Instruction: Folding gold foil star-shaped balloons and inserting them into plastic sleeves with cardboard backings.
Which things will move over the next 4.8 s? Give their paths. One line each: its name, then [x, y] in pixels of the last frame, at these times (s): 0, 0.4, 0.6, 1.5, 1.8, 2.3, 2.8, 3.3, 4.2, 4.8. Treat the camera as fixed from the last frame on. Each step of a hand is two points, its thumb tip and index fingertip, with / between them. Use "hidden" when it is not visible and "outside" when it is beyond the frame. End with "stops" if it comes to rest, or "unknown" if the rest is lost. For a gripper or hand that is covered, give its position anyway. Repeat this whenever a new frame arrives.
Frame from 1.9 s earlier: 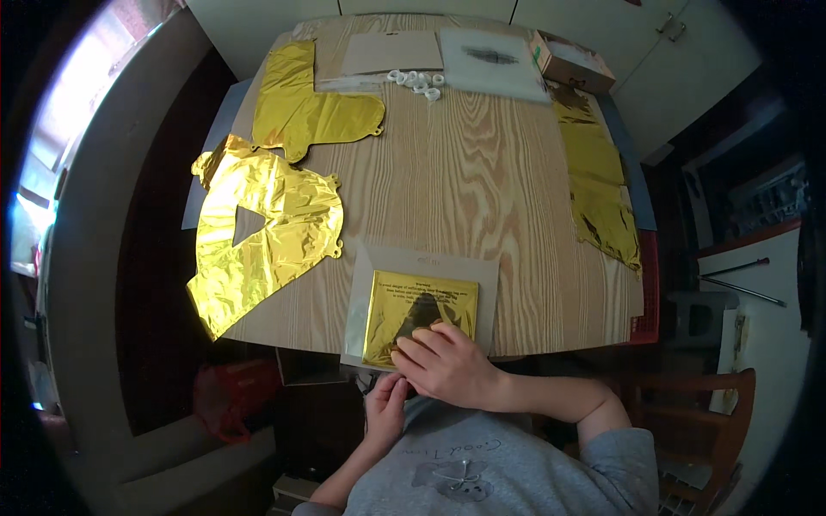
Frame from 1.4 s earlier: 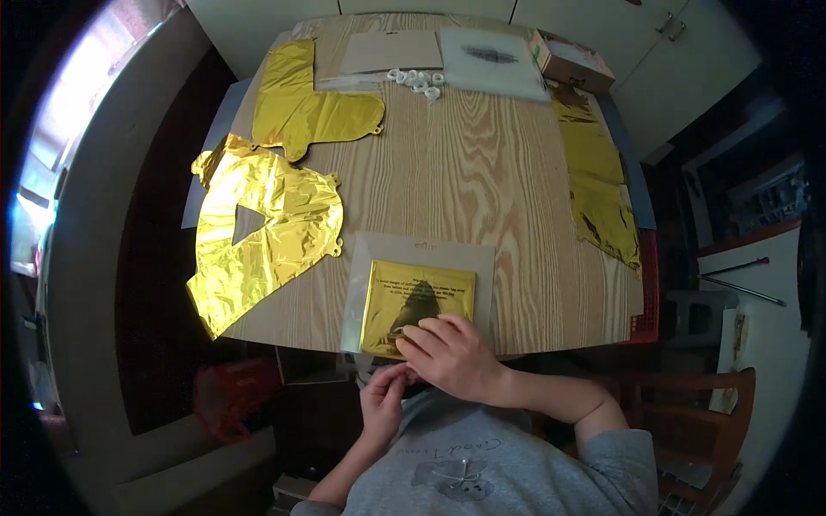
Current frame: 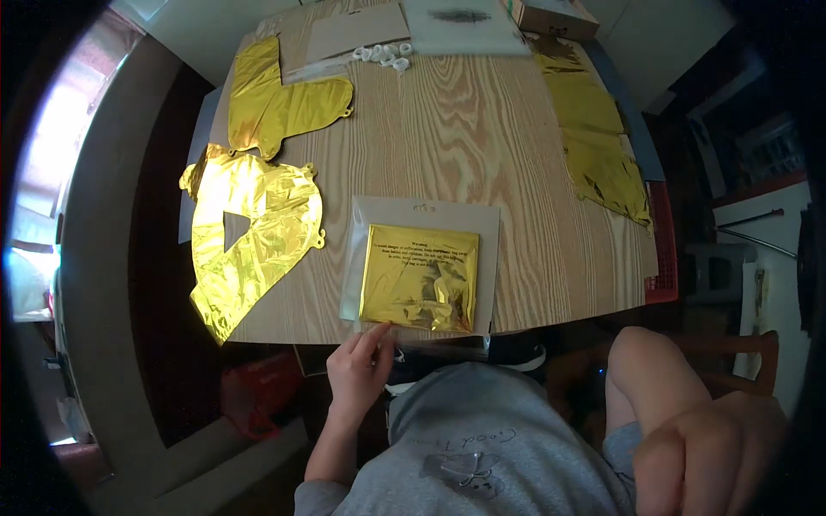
clear sleeve with cardboard backing and folded gold balloons: [421, 273] [418, 274] [420, 270] [416, 250] [427, 226] [451, 181] [474, 159] [464, 167] [464, 196] [456, 211]
small white ribbon roll: [359, 53] [359, 53] [359, 53] [359, 53] [359, 53] [339, 64] [344, 65] hidden hidden hidden
left hand: [389, 343]/[387, 326] [379, 346]/[374, 327] [366, 343]/[359, 323] [418, 343]/[406, 314] [415, 328]/[410, 297] [355, 80]/[351, 78] [358, 62]/[351, 61] [438, 205]/[433, 196] [477, 341]/[470, 260] [313, 120]/[314, 109]

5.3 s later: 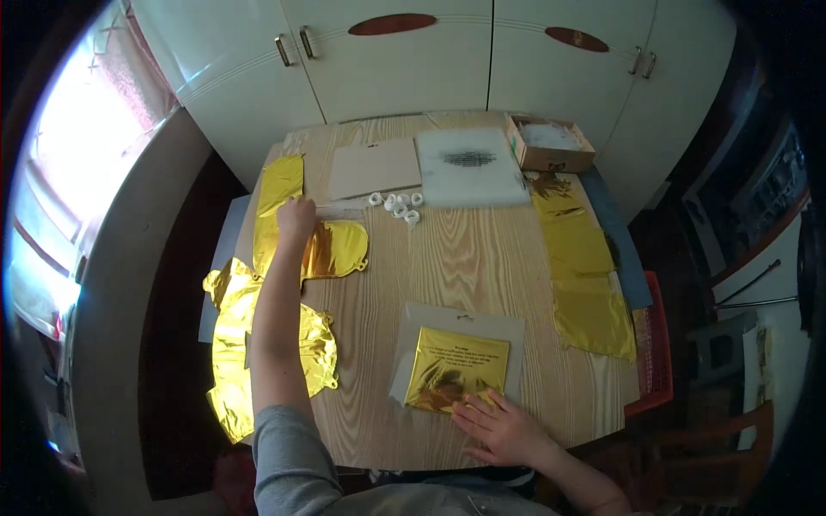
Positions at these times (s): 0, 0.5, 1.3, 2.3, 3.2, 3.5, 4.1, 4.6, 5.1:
clear sleeve with cardboard backing and folded gold balloons: [460, 364] [459, 364] [460, 368] [464, 375] [459, 380] [468, 385] [468, 387] [467, 388] [460, 393]
left hand: [307, 210]/[306, 211] [313, 215]/[310, 218] [328, 276]/[319, 273] [405, 428]/[395, 430] [412, 436]/[415, 425] [406, 448]/[413, 439] [411, 453]/[418, 441] [417, 464]/[417, 449] [406, 464]/[409, 450]
right hand: [466, 450]/[457, 416] [466, 449]/[457, 417] [469, 448]/[460, 418] [453, 422]/[449, 413] [460, 427]/[455, 421] [457, 456]/[454, 448] [430, 461]/[435, 460] [498, 457]/[503, 451] [556, 453]/[577, 412]

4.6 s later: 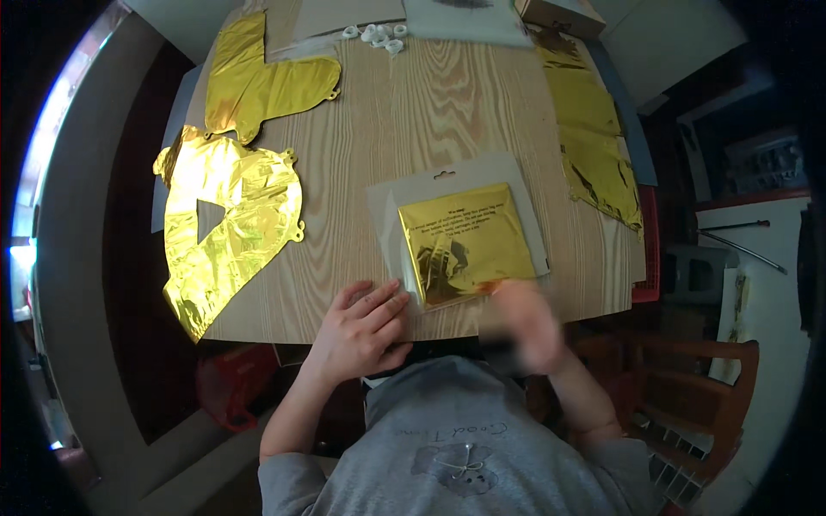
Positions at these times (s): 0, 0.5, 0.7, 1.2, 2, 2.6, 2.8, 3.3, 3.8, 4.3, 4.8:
clear sleeve with cardboard backing and folded gold balloons: [461, 237] [450, 246] [448, 250] [444, 275] [446, 279] [447, 276] [445, 276] [448, 274] [448, 269] [447, 271] [450, 261]
left hand: [404, 338]/[402, 318] [390, 338]/[393, 319] [387, 338]/[390, 321] [385, 342]/[387, 339] [383, 344]/[380, 343] [381, 334]/[377, 344] [377, 333]/[374, 345] [370, 327]/[364, 339] [451, 368]/[454, 331] [434, 359]/[421, 315] [452, 319]/[451, 279]
right hand: [506, 324]/[510, 318] [567, 327]/[591, 278] [525, 337]/[526, 282] [523, 332]/[523, 316] [519, 333]/[526, 323] [519, 326]/[525, 324] [517, 324]/[525, 327] [522, 317]/[531, 310] [481, 349]/[464, 323] [515, 338]/[499, 308] [501, 302]/[495, 278]

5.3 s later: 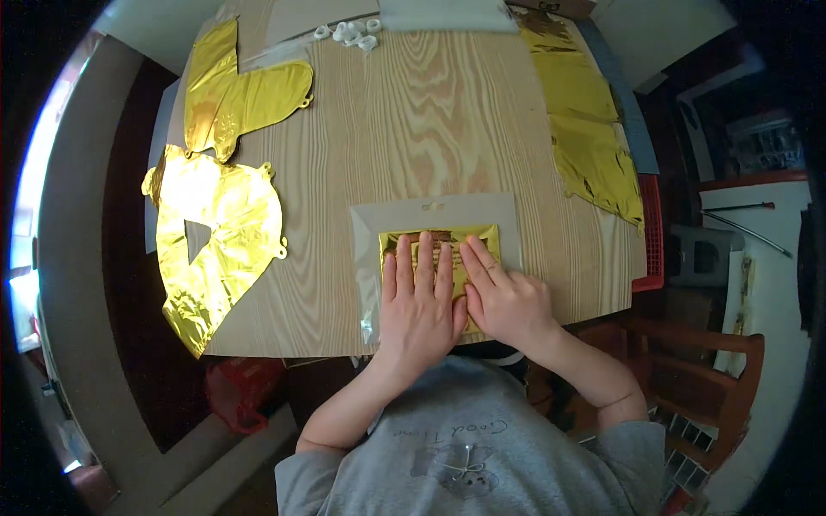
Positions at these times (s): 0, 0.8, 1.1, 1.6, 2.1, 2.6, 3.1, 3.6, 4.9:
clear sleeve with cardboard backing and folded gold balloons: [436, 268] [428, 256] [439, 238] [439, 235] [444, 218] [447, 209] [446, 239] [435, 243] [624, 193]
left hand: [460, 297]/[440, 245] [373, 248]/[328, 205] [370, 225]/[334, 185] [372, 200]/[346, 175] [383, 186]/[389, 180] [359, 256]/[357, 227] [402, 273]/[393, 256] [371, 265]/[373, 241] outside
right hand: [471, 288]/[468, 246] [480, 279]/[485, 237] [479, 275]/[485, 237] [479, 277]/[485, 236] [494, 269]/[526, 226] [534, 237]/[523, 217] [498, 275]/[503, 248] [562, 234]/[556, 210] [603, 251]/[605, 247]

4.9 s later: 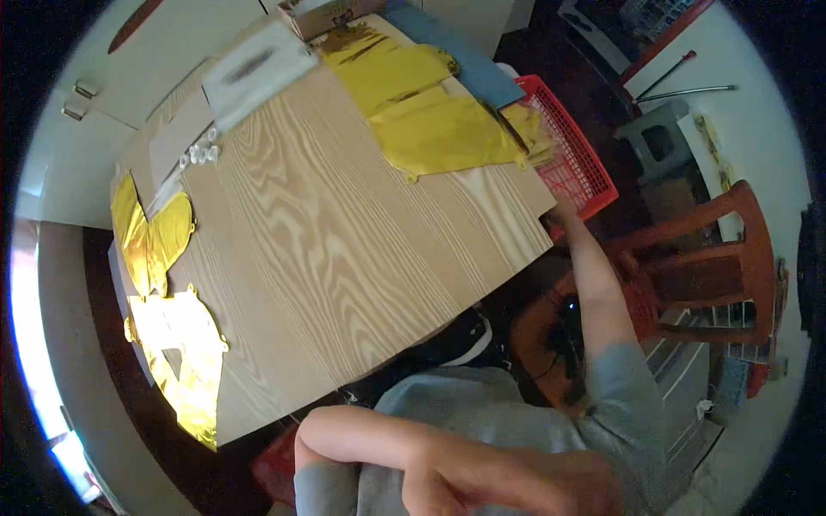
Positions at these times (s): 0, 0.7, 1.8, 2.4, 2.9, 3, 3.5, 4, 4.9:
gold foil letter A balloon: [185, 353] [185, 353] [185, 353] [185, 353] [185, 353] [185, 353] [180, 360] [177, 347] [206, 400]
left hand: outside outside [315, 394]/[314, 397] [313, 391]/[312, 391] [295, 395]/[298, 387] [295, 413]/[296, 408] [203, 431]/[186, 431] [231, 350]/[209, 338] [206, 330]/[204, 330]
right hand: [541, 196]/[542, 192] [489, 334]/[484, 345] outside outside outside outside [257, 347]/[230, 346] [215, 303]/[216, 298] [251, 378]/[222, 298]

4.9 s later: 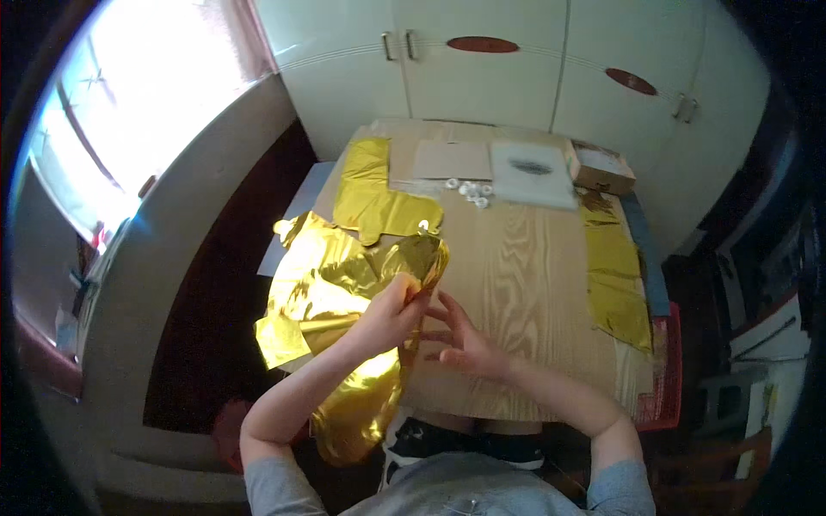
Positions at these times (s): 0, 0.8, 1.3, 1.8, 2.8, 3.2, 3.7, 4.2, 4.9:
gold foil letter A balloon: [381, 335] [505, 271] [510, 285] [521, 280] stops
long gold foil letter balloon: [614, 268] [614, 268] [614, 268] [613, 269] [616, 265] [614, 265] [619, 267] [634, 249] [716, 244]
left hand: [424, 299]/[416, 297] [460, 299]/[460, 262] [476, 336]/[471, 295] [504, 347]/[499, 304] [594, 302]/[601, 292] [593, 309]/[600, 299] [607, 296]/[610, 284] [604, 319]/[616, 281] [611, 312]/[615, 275]
right hand: [433, 354]/[437, 292] [509, 378]/[510, 341] [582, 348]/[589, 322] [594, 320]/[595, 313] [606, 320]/[607, 316] [604, 318]/[608, 319] [638, 276]/[637, 273] [681, 257]/[677, 255] [738, 223]/[739, 221]

